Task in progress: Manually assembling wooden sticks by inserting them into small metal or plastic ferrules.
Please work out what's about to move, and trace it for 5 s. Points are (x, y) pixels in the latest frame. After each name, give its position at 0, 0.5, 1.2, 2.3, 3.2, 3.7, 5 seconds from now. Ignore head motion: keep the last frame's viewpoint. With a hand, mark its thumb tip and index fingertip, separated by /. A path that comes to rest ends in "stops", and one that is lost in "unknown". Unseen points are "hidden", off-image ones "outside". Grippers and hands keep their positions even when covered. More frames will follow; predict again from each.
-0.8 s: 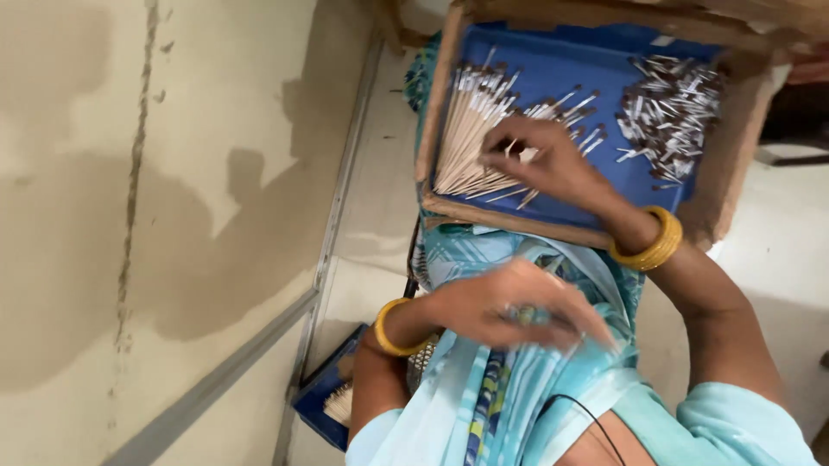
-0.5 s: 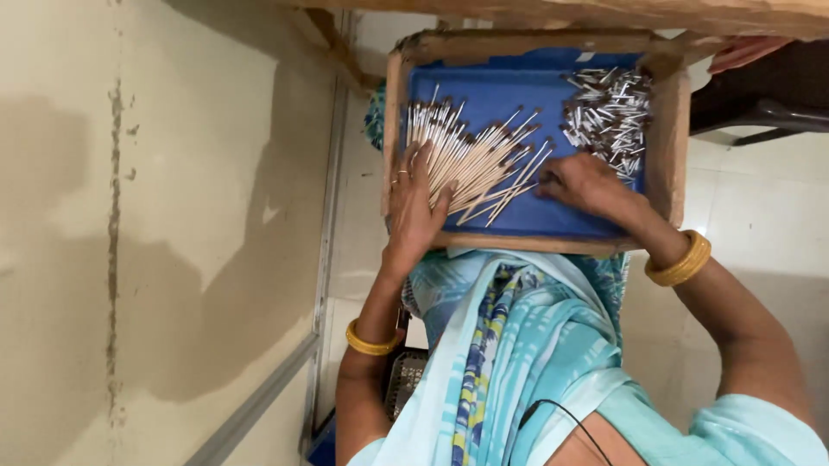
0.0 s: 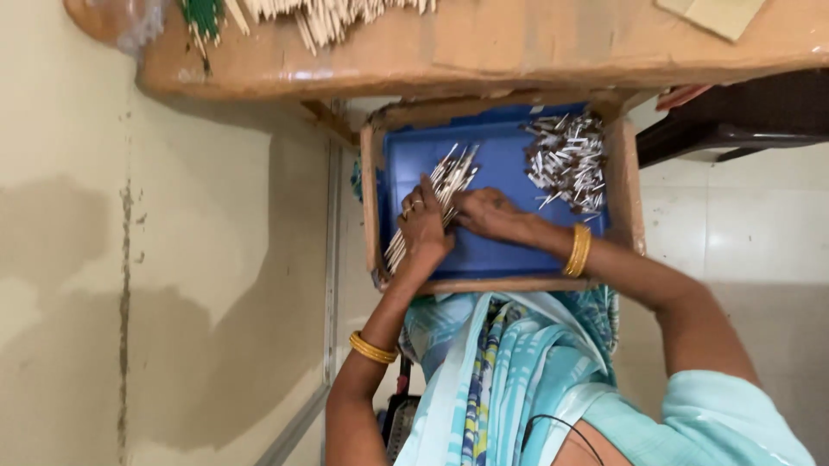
bunch of assembled wooden brushes: (434, 203) (401, 138) (438, 184) stops
left hand: (452, 236)/(420, 177) (392, 150)/(372, 116) (388, 121)/(349, 92) (373, 113)/(331, 100) (379, 118)/(341, 106) (387, 123)/(347, 113) (392, 137)/(346, 123)
right hand: (456, 220)/(455, 212) (446, 157)/(454, 157) outside outside outside outside outside

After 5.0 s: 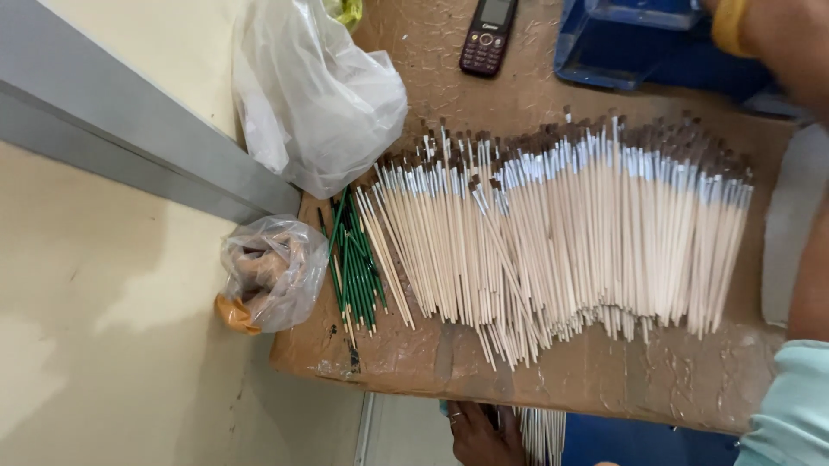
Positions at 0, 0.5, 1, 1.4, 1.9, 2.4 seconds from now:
bundle of plain wooden sticks: hidden hidden outside outside (814, 334) outside
left hand: (506, 405)/(452, 382) (517, 423)/(483, 398) (562, 453)/(533, 426) outside outside outside

